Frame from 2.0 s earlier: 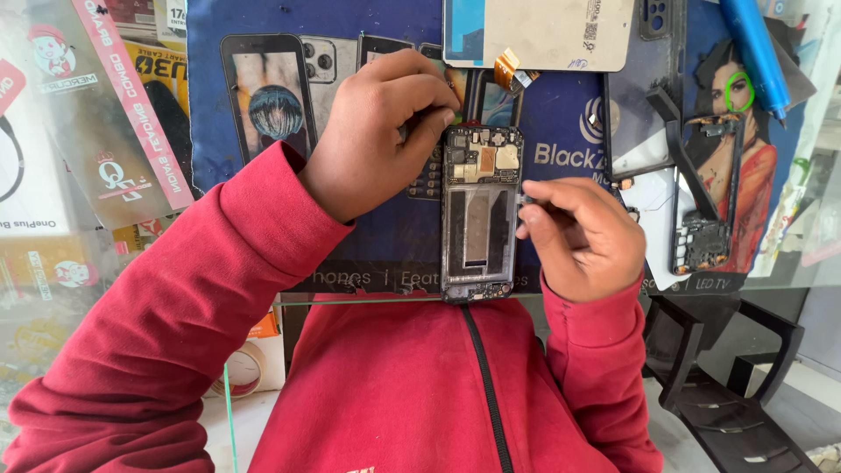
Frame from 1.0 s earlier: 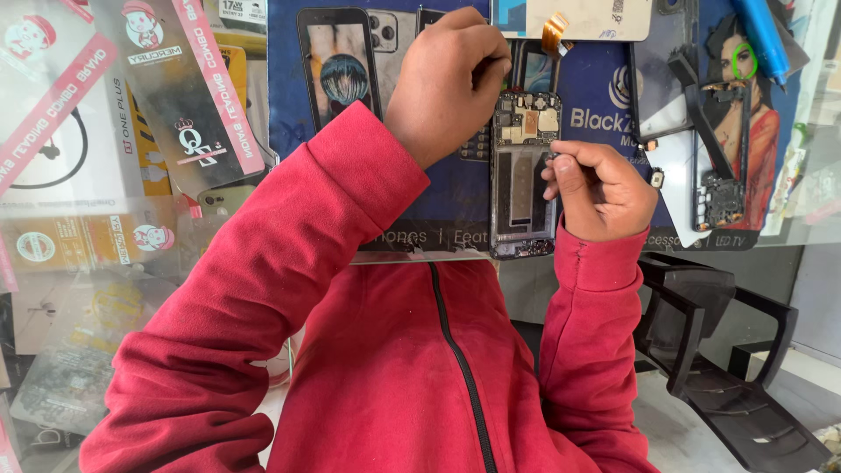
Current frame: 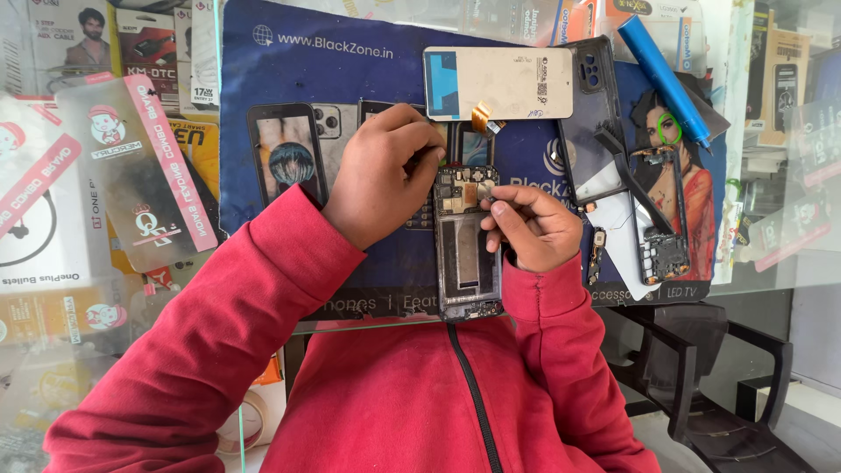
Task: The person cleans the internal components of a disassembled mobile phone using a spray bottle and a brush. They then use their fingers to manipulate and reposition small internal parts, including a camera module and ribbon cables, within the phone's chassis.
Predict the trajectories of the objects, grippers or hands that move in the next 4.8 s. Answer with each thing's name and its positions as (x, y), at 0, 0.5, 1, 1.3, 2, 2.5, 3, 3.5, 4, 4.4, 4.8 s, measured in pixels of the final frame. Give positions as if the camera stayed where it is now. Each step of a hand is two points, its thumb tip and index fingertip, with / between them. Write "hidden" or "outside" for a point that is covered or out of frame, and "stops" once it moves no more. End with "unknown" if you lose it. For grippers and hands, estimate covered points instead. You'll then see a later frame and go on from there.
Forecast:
tiny silver and black camera module: (489, 200) (516, 184) (535, 172) (516, 174) (514, 169) (507, 172) (575, 229) (558, 247) (558, 247) hidden hidden
larger square camera module: hidden hidden hidden hidden hidden hidden hidden hidden (580, 198) (462, 188) (448, 178)
left hand: (436, 151)/(437, 148) (438, 155)/(442, 148) (430, 152)/(442, 142) (426, 151)/(438, 141) (430, 157)/(439, 148) (429, 160)/(438, 154) (443, 164)/(457, 149) (443, 161)/(454, 149) (435, 160)/(441, 149) (429, 158)/(431, 150) (427, 161)/(427, 152)
right hand: (502, 206)/(498, 193) (531, 189)/(529, 178) (547, 163)/(544, 159) (524, 165)/(522, 157) (516, 166)/(517, 151) (511, 168)/(513, 157) (579, 228)/(584, 218) (600, 201)/(608, 193) (593, 198)/(587, 186) (474, 194)/(466, 175) (462, 185)/(452, 167)

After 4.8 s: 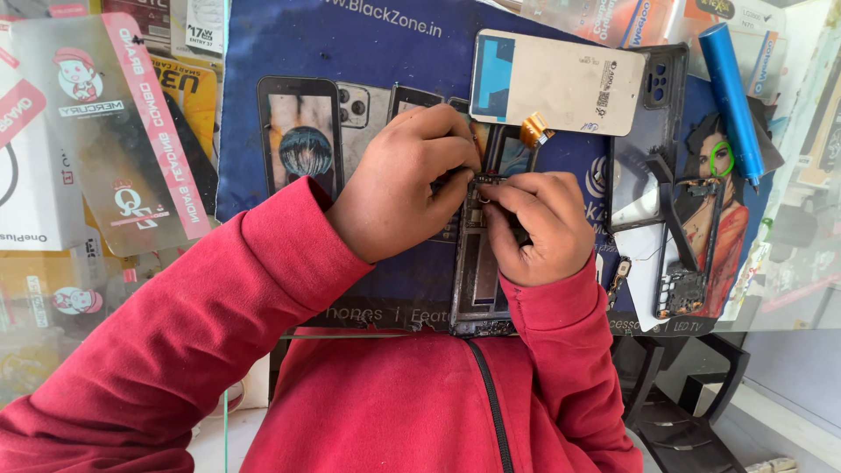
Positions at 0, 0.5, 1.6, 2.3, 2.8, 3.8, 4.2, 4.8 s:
left hand: (464, 177)/(466, 169) (465, 172)/(468, 167) (462, 178)/(467, 169) (464, 175)/(464, 166) (464, 175)/(465, 166) (463, 178)/(464, 170) (463, 181)/(464, 170) (465, 195)/(466, 174)
right hand: (494, 205)/(489, 187) (488, 209)/(485, 198) (491, 212)/(496, 193) (493, 209)/(487, 189) (487, 209)/(494, 197) (483, 213)/(485, 195) (480, 213)/(483, 197) (528, 198)/(521, 184)

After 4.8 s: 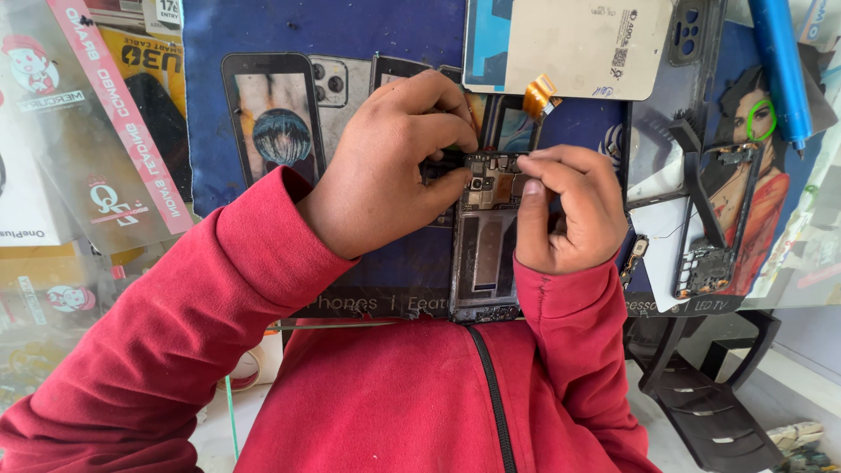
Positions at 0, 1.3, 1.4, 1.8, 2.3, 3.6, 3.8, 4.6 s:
opened phone chassis with circuit board: (489, 236) (506, 251) (506, 258) (501, 257) (468, 237) (486, 235) stops
larger square camera module: (477, 183) hidden hidden hidden (459, 202) (464, 182) stops
tiny camera module with connector: hidden hidden hidden hidden hidden (500, 208) (482, 177) (536, 156)
left hand: (463, 176)/(464, 152) (506, 240)/(496, 226) (508, 257)/(504, 239) (503, 266)/(516, 247) (467, 214)/(472, 224) (451, 156)/(472, 152) (447, 146)/(461, 142) (445, 144)/(462, 138)
right hand: (537, 178)/(528, 162) (525, 232)/(572, 194) (532, 250)/(581, 210) (546, 250)/(568, 220) (618, 279)/(672, 248) (515, 211)/(512, 195) (506, 182)/(496, 172) (551, 144)/(548, 151)

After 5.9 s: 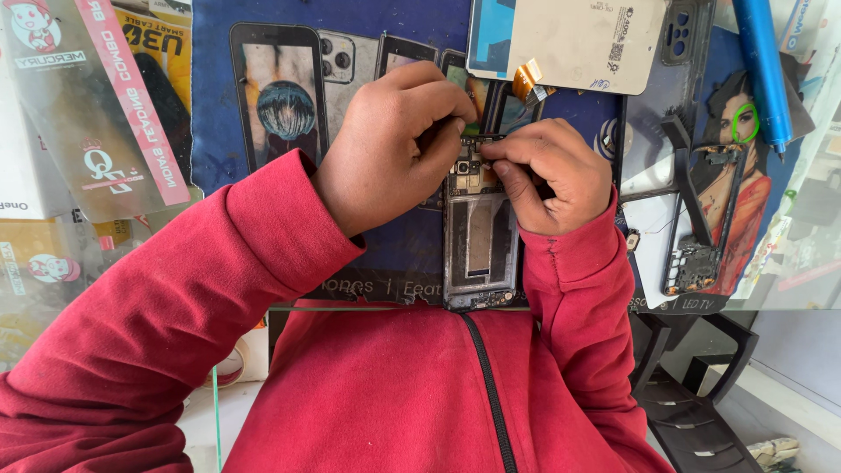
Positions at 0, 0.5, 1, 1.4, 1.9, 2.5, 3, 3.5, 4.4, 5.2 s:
tiny camera module with connector: (480, 156) (474, 161) (471, 161) (471, 162) (469, 163) (468, 162) (467, 161) hidden hidden (466, 166)
small dark camera module: hidden hidden hidden hidden hidden hidden hidden hidden (630, 209) (557, 174)
right hand: (497, 157)/(490, 147) (484, 163)/(487, 158) (478, 159)/(478, 155) (474, 165)/(487, 159) (486, 185)/(486, 172) (486, 183)/(486, 166) (484, 180)/(486, 165) (473, 184)/(479, 168) (622, 212)/(642, 208) (583, 166)/(568, 168)

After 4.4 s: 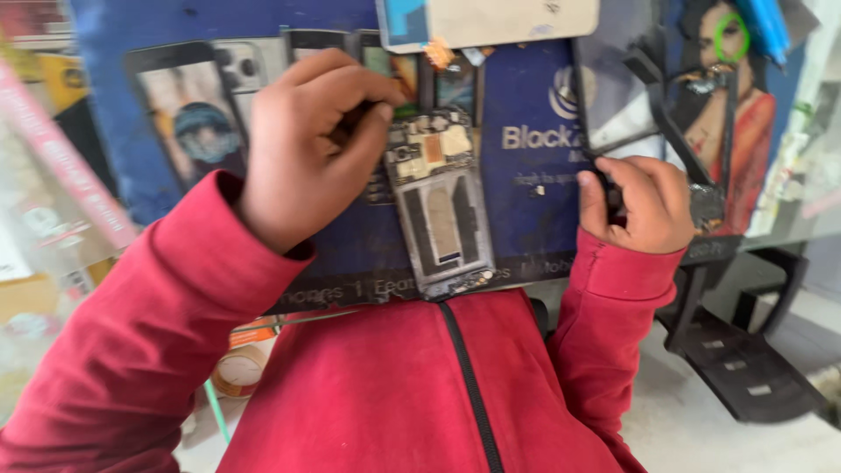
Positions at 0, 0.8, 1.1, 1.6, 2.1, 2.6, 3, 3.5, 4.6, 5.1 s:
opened phone chassis with circuit board: (440, 205) (440, 205) (440, 205) (440, 205) (440, 205) (437, 211) (433, 210) (430, 207) (473, 227) (506, 288)
small dark camera module: (594, 168) (481, 148) (415, 121) (382, 139) (387, 145) (384, 136) (382, 135) hidden hidden hidden
left hand: (378, 108)/(392, 105) (360, 113)/(372, 106) (353, 103)/(366, 96) (346, 107)/(346, 96) (346, 110)/(351, 98) (357, 125)/(355, 124) (360, 130)/(359, 121) (359, 124)/(352, 119) (420, 213)/(432, 183) (475, 320)/(473, 282)
right hand: (586, 173)/(605, 166) (505, 135)/(492, 140) (429, 110)/(420, 103) (397, 140)/(389, 129) (399, 145)/(392, 138) (397, 141)/(391, 134) (394, 139)/(394, 130) (411, 127)/(399, 108) (454, 191)/(468, 168) (483, 295)/(518, 268)

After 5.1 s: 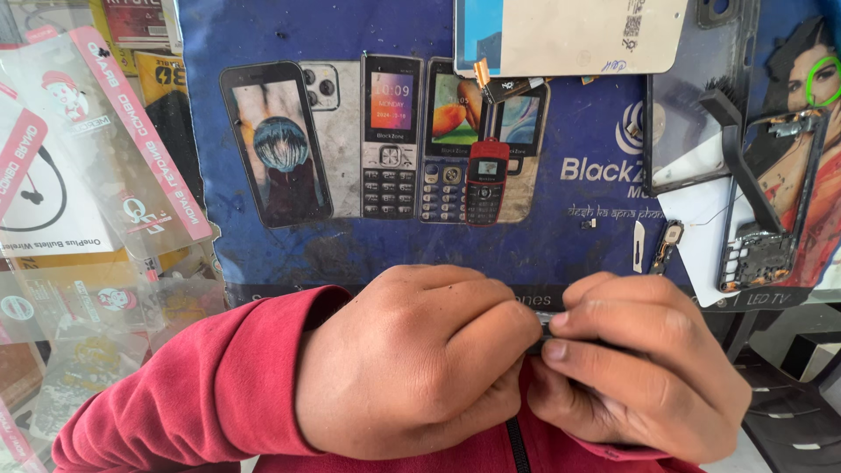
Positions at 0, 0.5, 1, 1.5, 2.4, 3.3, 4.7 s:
opened phone chassis with circuit board: (549, 335) (525, 268) (494, 249) (500, 252) (482, 247) (482, 247) (489, 251)
tiny silver and black camera module: (589, 223) (589, 223) (589, 223) (590, 240) (475, 207) (481, 205) hidden
larger square camera module: hidden hidden (462, 207) (471, 197) (464, 190) stops
left hand: (513, 383)/(514, 346) (499, 255)/(521, 228) (460, 198)/(458, 192) (447, 177)/(454, 165) (431, 166)/(433, 155) (448, 161)/(452, 147) (448, 186)/(446, 159)
right hand: (523, 356)/(565, 331) (543, 259)/(551, 214) (770, 265)/(776, 246) (595, 239)/(600, 228) (496, 203)/(491, 195) (495, 208)/(497, 199) (560, 216)/(552, 190)

